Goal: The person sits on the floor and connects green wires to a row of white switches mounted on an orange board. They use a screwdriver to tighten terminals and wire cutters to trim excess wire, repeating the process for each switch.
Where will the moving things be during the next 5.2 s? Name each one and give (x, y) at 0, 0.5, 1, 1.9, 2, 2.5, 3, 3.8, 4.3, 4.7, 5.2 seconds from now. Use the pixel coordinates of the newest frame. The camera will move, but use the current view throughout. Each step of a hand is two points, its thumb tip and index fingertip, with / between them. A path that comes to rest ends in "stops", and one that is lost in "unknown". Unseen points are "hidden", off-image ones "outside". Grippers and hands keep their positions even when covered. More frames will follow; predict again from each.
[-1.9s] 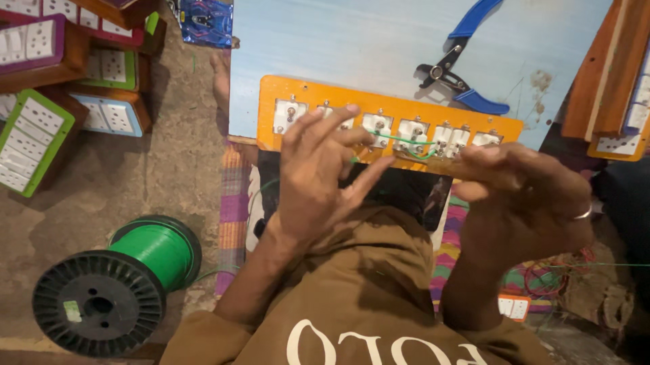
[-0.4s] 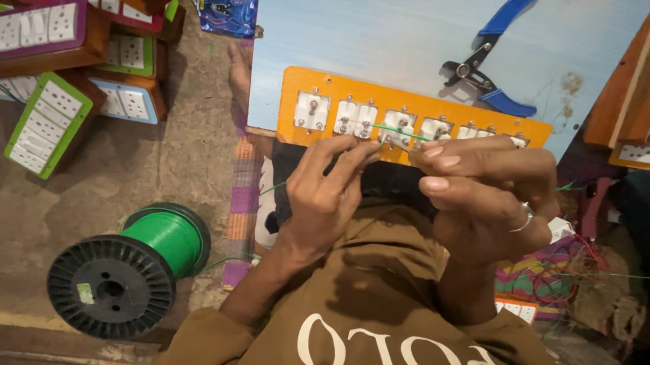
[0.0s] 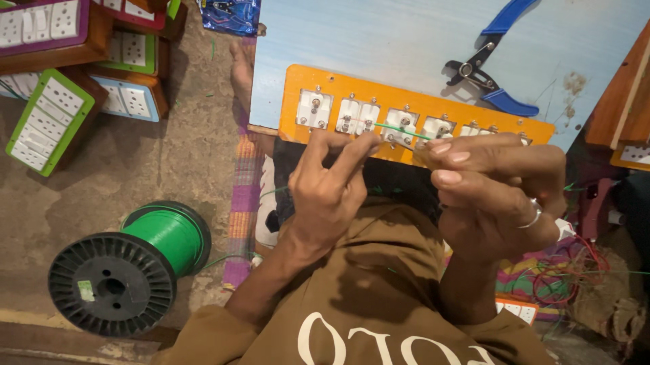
wooden-handled screwdriver: (422, 153) (419, 155) (421, 156) (423, 158) (419, 156) (422, 174) (395, 83) stops
blue-handled wire cutters: (475, 69) (475, 69) (475, 69) (475, 69) (475, 69) (475, 69) (475, 69) (588, 185) (368, 185) (379, 201) (405, 212)
long green wire: (372, 143) (359, 146) (364, 145) (361, 142) (358, 140) (357, 139) (380, 136) (401, 136) (352, 147) (361, 172) (331, 219)
left hand: (363, 151)/(371, 135) (373, 156)/(391, 130) (373, 154)/(396, 120) (388, 150)/(397, 133) (382, 150)/(393, 134) (380, 145)/(395, 126) (401, 147)/(392, 127) (381, 152)/(400, 126) (346, 156)/(340, 144) (360, 176)/(355, 160) (372, 170)/(336, 202)
right hand: (445, 165)/(448, 168) (436, 169)/(443, 164) (404, 175)/(410, 168) (428, 177)/(431, 172) (426, 169)/(426, 171) (414, 197)/(480, 174) (477, 63)/(491, 16) (518, 179)/(498, 145) (355, 198)/(348, 179) (362, 216)/(372, 174) (376, 234)/(383, 205)

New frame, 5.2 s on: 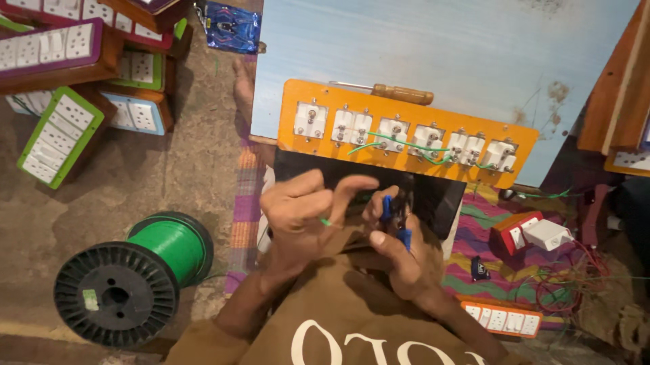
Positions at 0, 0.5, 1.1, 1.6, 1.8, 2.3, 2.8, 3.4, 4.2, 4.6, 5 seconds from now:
wooden-handled screwdriver: (386, 91) (386, 91) (386, 91) (386, 91) (393, 92) (488, 154) (410, 182) (403, 181) (409, 191) (401, 194) (448, 175)
blue-handled wire cutters: (398, 215) (409, 177) (434, 169) (464, 48) (440, 47) stops
orange board with white switches: (407, 134) (403, 142) (418, 136) (425, 138) stops
long green wire: (326, 222) (354, 162) (386, 158) (353, 165) (350, 156) (345, 155) (350, 143) (350, 141) (354, 142) (356, 141) (345, 148)
left hand: (364, 174)/(330, 205) (350, 163)/(368, 143) (406, 154)/(389, 145) (395, 158)/(358, 165) (384, 144)/(356, 152) (374, 147)/(349, 154) (366, 139)/(367, 127) (366, 140)/(369, 124) (364, 141)/(368, 125) (363, 144)/(371, 123) (369, 149)/(363, 135)
right hand: (372, 239)/(378, 210) (404, 191)/(434, 149) (425, 191)/(440, 146) (431, 86)/(479, 40) (413, 93)/(411, 80) (465, 155)/(455, 134) (377, 161)/(389, 158) (382, 164)/(390, 159) (394, 159)/(397, 148) (405, 156)/(395, 149) (419, 163)/(433, 127)

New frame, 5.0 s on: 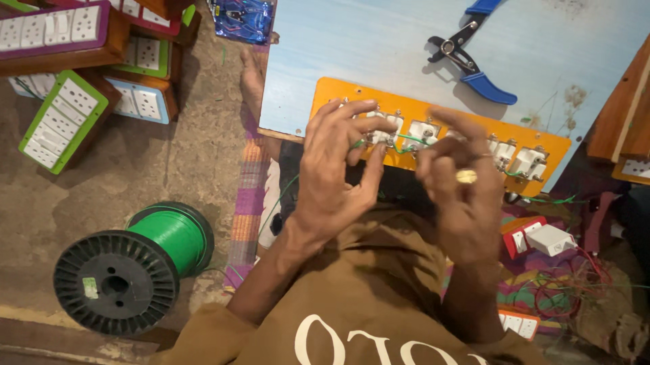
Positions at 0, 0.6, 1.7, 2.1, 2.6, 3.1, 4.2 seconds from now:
wooden-handled screwdriver: (464, 175) (409, 150) (421, 165) (425, 171) (412, 164) (424, 154) (392, 156)
long green wire: (357, 144) (362, 151) (354, 157) (352, 153) (353, 153) (339, 148) (330, 153)
left hand: (381, 147)/(377, 132) (395, 154)/(374, 134) (388, 160)/(377, 150) (387, 151)/(382, 142) (384, 151)/(366, 140) (380, 143)/(345, 151) (343, 171)/(356, 134)
right hand: (432, 162)/(449, 126) (437, 174)/(479, 166) (408, 190)/(406, 181) (409, 182)/(448, 161) (429, 169)/(433, 158) (431, 151)/(460, 128) (407, 158)/(401, 168)

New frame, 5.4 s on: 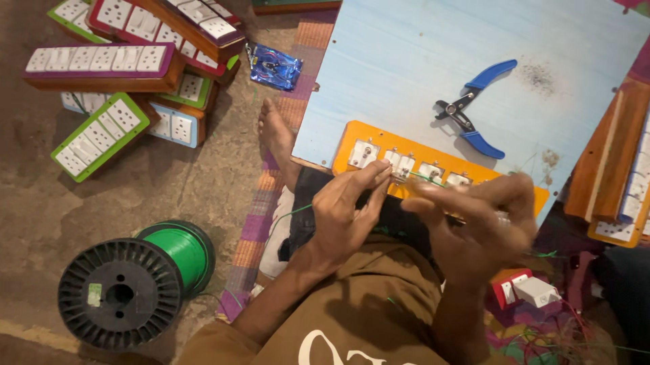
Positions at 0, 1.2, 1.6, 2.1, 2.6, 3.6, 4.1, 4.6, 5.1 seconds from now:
wooden-handled screwdriver: (414, 186) (418, 184) (417, 140) stops
blue-handled wire cutters: (458, 109) (458, 109) (458, 109) (605, 126) (344, 204) (377, 246) (412, 239) (415, 205) (429, 204)
long green wire: (310, 206) (309, 208) (314, 206) (309, 214) (339, 169) (355, 223) (308, 175) (367, 191) (386, 166)
left hand: (388, 180)/(383, 161) (393, 180)/(391, 152) (390, 177)/(396, 153) (375, 191)/(388, 172) (333, 179)/(332, 165) (378, 235)/(331, 239) (347, 188)/(322, 180) (369, 182)/(368, 184) (422, 198)/(391, 168)
right hand: (419, 194)/(419, 181) (441, 174)/(477, 140) (440, 128)/(438, 102) (620, 149)/(608, 126) (344, 219)/(325, 213) (360, 254)/(360, 238) (384, 242)/(393, 220) (401, 219)/(430, 178) (415, 216)/(437, 187)

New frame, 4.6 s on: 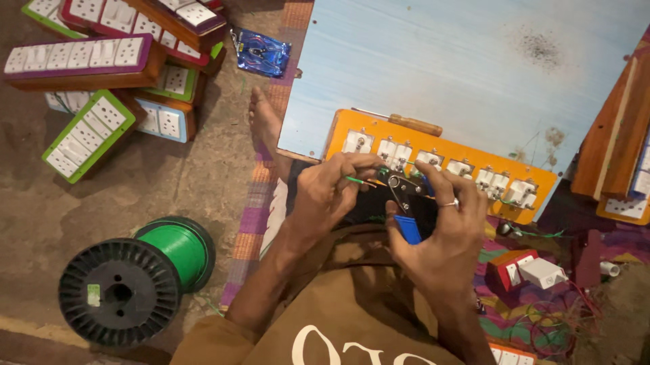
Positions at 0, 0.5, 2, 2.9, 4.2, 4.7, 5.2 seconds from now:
wooden-handled screwdriver: (401, 120) (401, 120) (376, 155) (408, 207) (382, 200) (384, 183) (379, 196)
blue-handled wire cutters: (405, 193) (420, 191) (459, 78) stops
long green wire: (355, 180) (374, 153) (311, 148) (322, 144) (321, 138) (318, 138) (321, 142)
left hand: (357, 171)/(356, 173) (413, 185)/(379, 155) (354, 161)/(317, 155) (355, 163)/(327, 146) (339, 155)/(332, 141) (332, 155)/(330, 146) (339, 155)/(327, 150)
right hand: (392, 208)/(419, 164) (407, 204)/(429, 173) (377, 155)/(390, 146) (373, 193)/(384, 186) (362, 170)/(367, 163) (354, 175)/(362, 165) (363, 172)/(364, 164)

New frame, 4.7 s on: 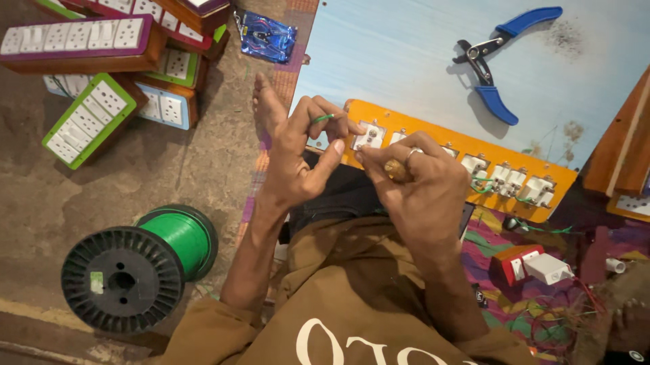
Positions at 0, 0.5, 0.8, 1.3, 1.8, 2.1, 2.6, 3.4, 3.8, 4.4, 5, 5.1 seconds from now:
wooden-handled screwdriver: (394, 168) (388, 183) (397, 169) hidden hidden hidden hidden hidden outside outside outside outside
long green wire: (324, 119) (328, 123) (324, 125) (352, 133) (355, 170) hidden hidden hidden (543, 197) (556, 222) (514, 254) (512, 250)
left hand: (339, 137)/(337, 128) (347, 137)/(334, 132) (343, 143)/(340, 129) (375, 151)/(356, 132) (385, 188)/(377, 167) (379, 183)/(367, 160) (370, 195)/(384, 181) (600, 253)/(611, 243) (557, 215)/(539, 207) (564, 223)/(580, 218) (589, 250)/(624, 241) (585, 250)/(617, 240)
right hand: (363, 159)/(371, 149) (372, 157)/(374, 148) (363, 161)/(374, 140) (411, 161)/(433, 147) (420, 216)/(412, 207) (407, 207)/(416, 185) (411, 213)/(437, 181) outside outside outside outside outside

